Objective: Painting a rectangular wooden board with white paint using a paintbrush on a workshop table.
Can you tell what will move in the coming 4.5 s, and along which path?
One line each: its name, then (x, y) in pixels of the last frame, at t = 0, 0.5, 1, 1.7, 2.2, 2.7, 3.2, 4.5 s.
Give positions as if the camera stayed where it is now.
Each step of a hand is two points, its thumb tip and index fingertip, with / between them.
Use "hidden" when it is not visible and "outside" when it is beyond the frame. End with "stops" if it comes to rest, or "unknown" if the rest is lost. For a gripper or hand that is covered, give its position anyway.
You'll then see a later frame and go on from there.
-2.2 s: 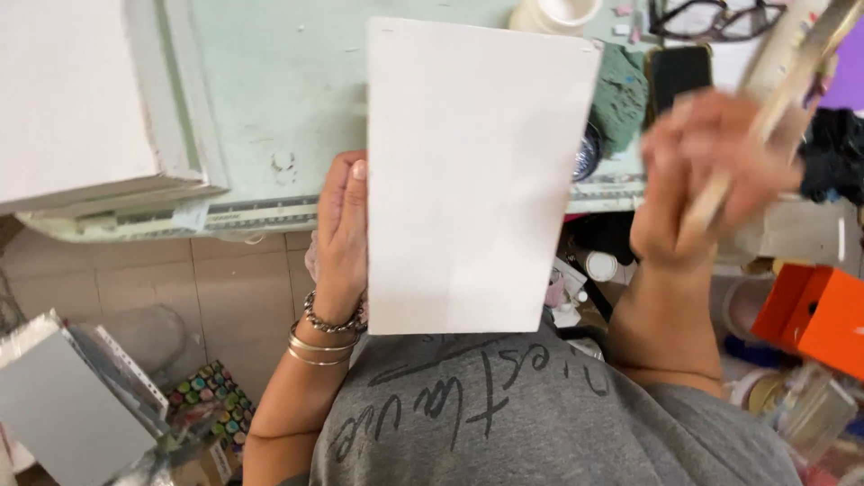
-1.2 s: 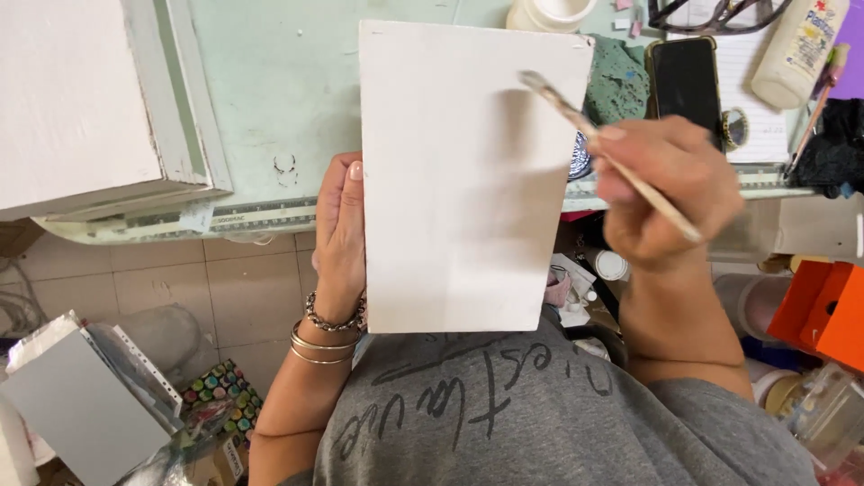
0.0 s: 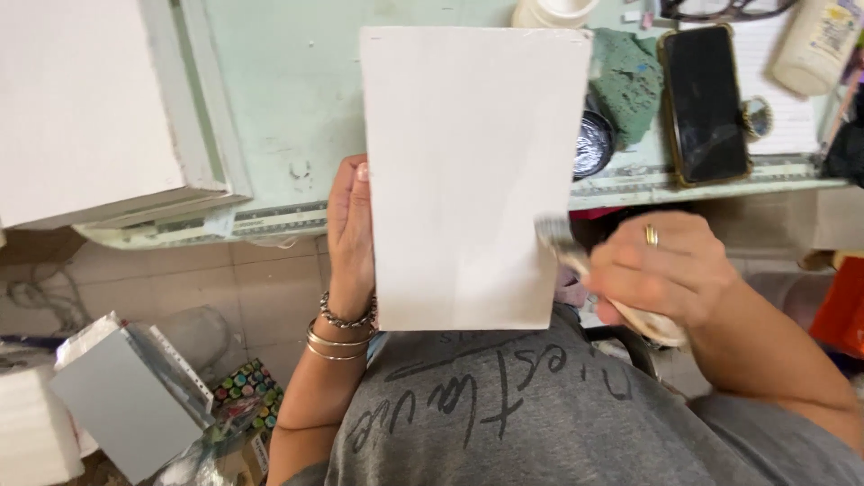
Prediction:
wooden-handled paintbrush: (607, 281) (587, 136) (633, 144) (604, 194) (544, 342) hidden hidden (626, 297)
right hand: (598, 313)/(593, 278) (596, 156)/(581, 166) (627, 158)/(618, 121) (609, 186)/(586, 188) (525, 337)/(504, 322) (846, 51)/(835, 56) (754, 76)/(719, 94) (667, 330)/(677, 327)

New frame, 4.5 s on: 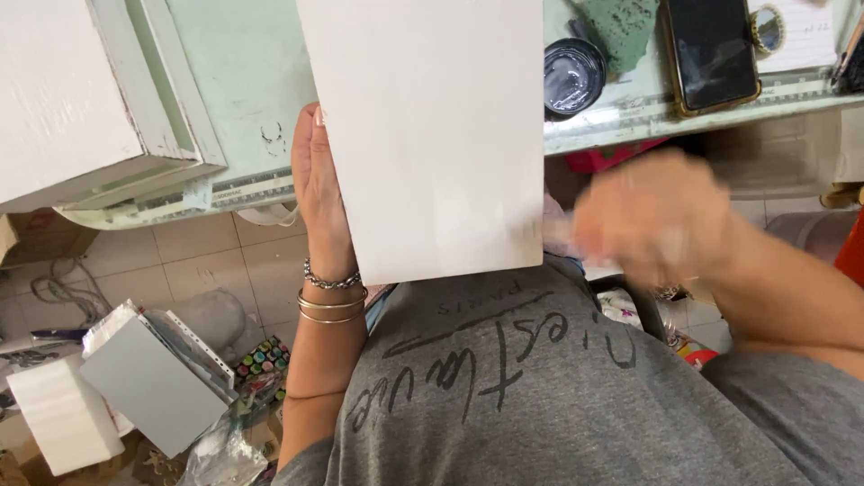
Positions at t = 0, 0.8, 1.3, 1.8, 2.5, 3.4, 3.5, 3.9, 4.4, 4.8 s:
white rectangular wooden board: (435, 115) (438, 143) (438, 147) (437, 143) (440, 109) (441, 137) (443, 138) (438, 138) (442, 142) (443, 145)
wooden-handled paintbrush: (607, 236) (534, 296) (624, 308) (627, 268) (625, 129) (547, 30) (535, 28) (646, 23) outside (508, 42)
left hand: (317, 114)/(350, 146) (319, 128)/(345, 121) (319, 118)/(342, 98) (323, 117)/(352, 140) (319, 116)/(359, 135) (321, 136)/(364, 141) (319, 136)/(364, 138) stops
right hand: (650, 267)/(663, 263) (537, 299)/(534, 286) (616, 304)/(634, 302) (634, 261)/(619, 267) (614, 133)/(599, 114) (534, 48)/(533, 32) (529, 44)/(527, 33) (646, 12)/(640, 20) (571, 11)/(575, 5) (495, 38)/(498, 33)

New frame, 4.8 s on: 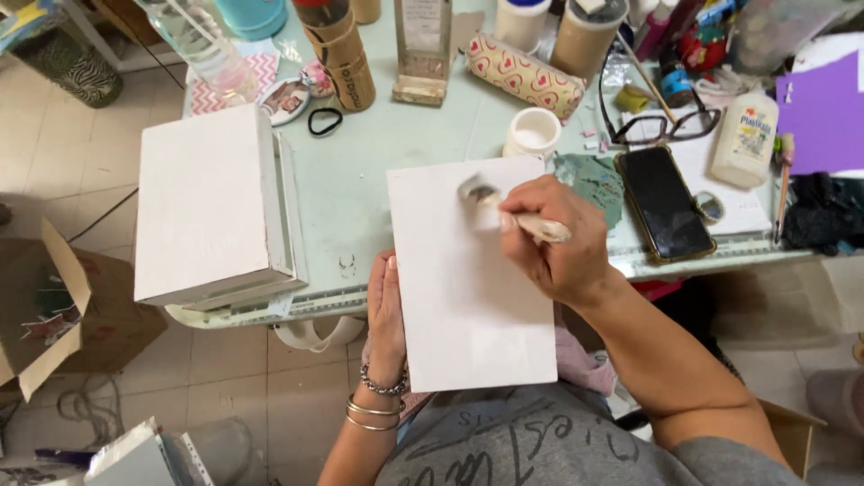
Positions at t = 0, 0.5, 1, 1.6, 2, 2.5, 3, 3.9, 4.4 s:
white rectangular wooden board: (474, 274) (473, 270) (474, 258) stops
wooden-handled paintbrush: (514, 213) (560, 220) (525, 408) (535, 313) (535, 404) (538, 398) (553, 376) (591, 288) (585, 178)
left hand: (387, 264)/(418, 264) (384, 274)/(417, 265) (388, 265)/(417, 270) (385, 265)/(417, 271) (390, 265)/(421, 266) (390, 263)/(420, 263) (389, 264)/(419, 265) (394, 249)/(405, 277) (390, 257)/(405, 281)
right hand: (507, 212)/(509, 209) (544, 229)/(545, 223) (509, 431)/(522, 411) (530, 337)/(533, 315) (514, 425)/(528, 411) (521, 420)/(528, 401) (544, 377)/(537, 363) (586, 285)/(576, 303) (569, 183)/(558, 184)

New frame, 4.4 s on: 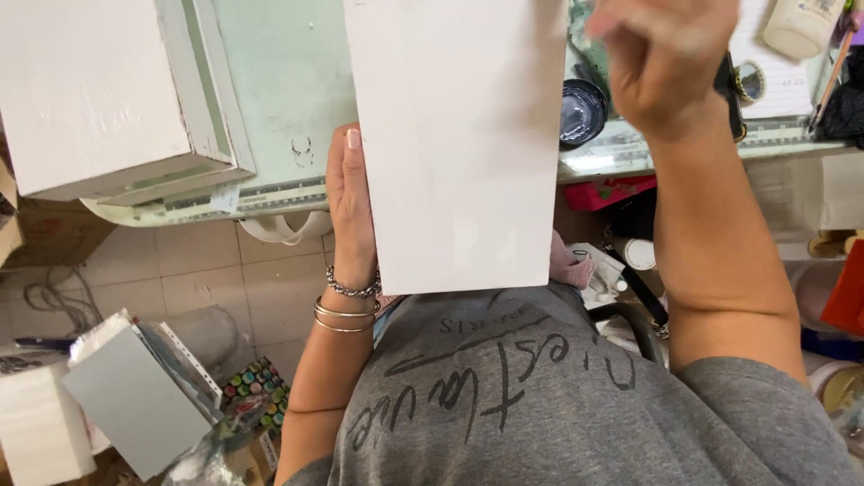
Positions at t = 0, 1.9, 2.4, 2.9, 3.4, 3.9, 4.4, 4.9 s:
wooden-handled paintbrush: (635, 16) (618, 87) (593, 99) (567, 112) (540, 126) (521, 105) (511, 85) (556, 101)
left hand: (351, 135)/(373, 169) (358, 138)/(371, 151) (349, 126)/(384, 153) (341, 128)/(372, 156) (353, 128)/(373, 166) (350, 131)/(369, 168) (351, 128)/(373, 162) (350, 131)/(371, 133)
right hand: (612, 23)/(589, 28) (644, 58)/(614, 86) unknown

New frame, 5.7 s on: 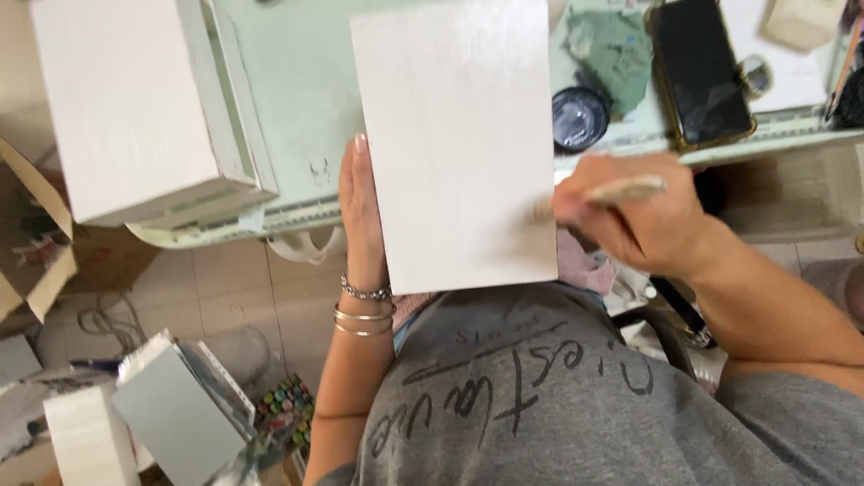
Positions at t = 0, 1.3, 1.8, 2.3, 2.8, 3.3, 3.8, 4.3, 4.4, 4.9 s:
wooden-handled paintbrush: (591, 198) (669, 193) (660, 185) (651, 184) (662, 185) (665, 188) (656, 194) (662, 204) (662, 204) (662, 197)
left hand: (385, 176)/(359, 132) (359, 146)/(386, 152) (368, 164)/(364, 141) (365, 146)/(384, 153) (363, 137)/(383, 172) (364, 141)/(386, 169) (361, 159)/(355, 145) (364, 144)/(382, 170) (364, 141)/(382, 170) (362, 155)/(356, 144)
right hand: (568, 213)/(547, 213) (654, 203)/(610, 195) (678, 176)/(630, 188) (677, 164)/(636, 182) (687, 165)/(640, 182) (684, 170)/(642, 189) (675, 183)/(635, 190) (681, 190)/(645, 199) (681, 190)/(647, 200) (664, 196)/(634, 196)

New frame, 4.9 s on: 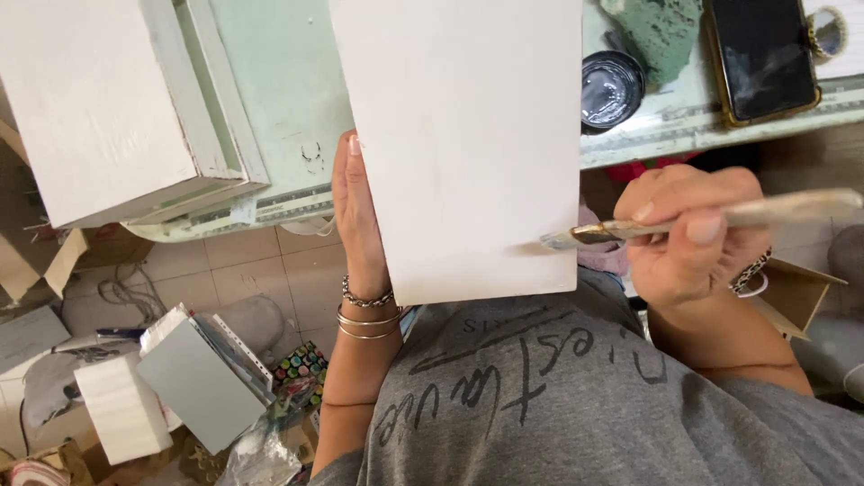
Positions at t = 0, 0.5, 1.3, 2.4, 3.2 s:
wooden-handled paintbrush: (702, 220) (723, 156) (693, 150) (674, 214) outside
left hand: (352, 156)/(347, 136) (404, 129)/(431, 148) (361, 152)/(353, 124) (355, 149)/(390, 143) (350, 153)/(382, 146)
right hand: (705, 223)/(666, 213) (794, 125)/(767, 40) (713, 97)/(648, 55) (662, 218)/(631, 206) outside/(618, 19)

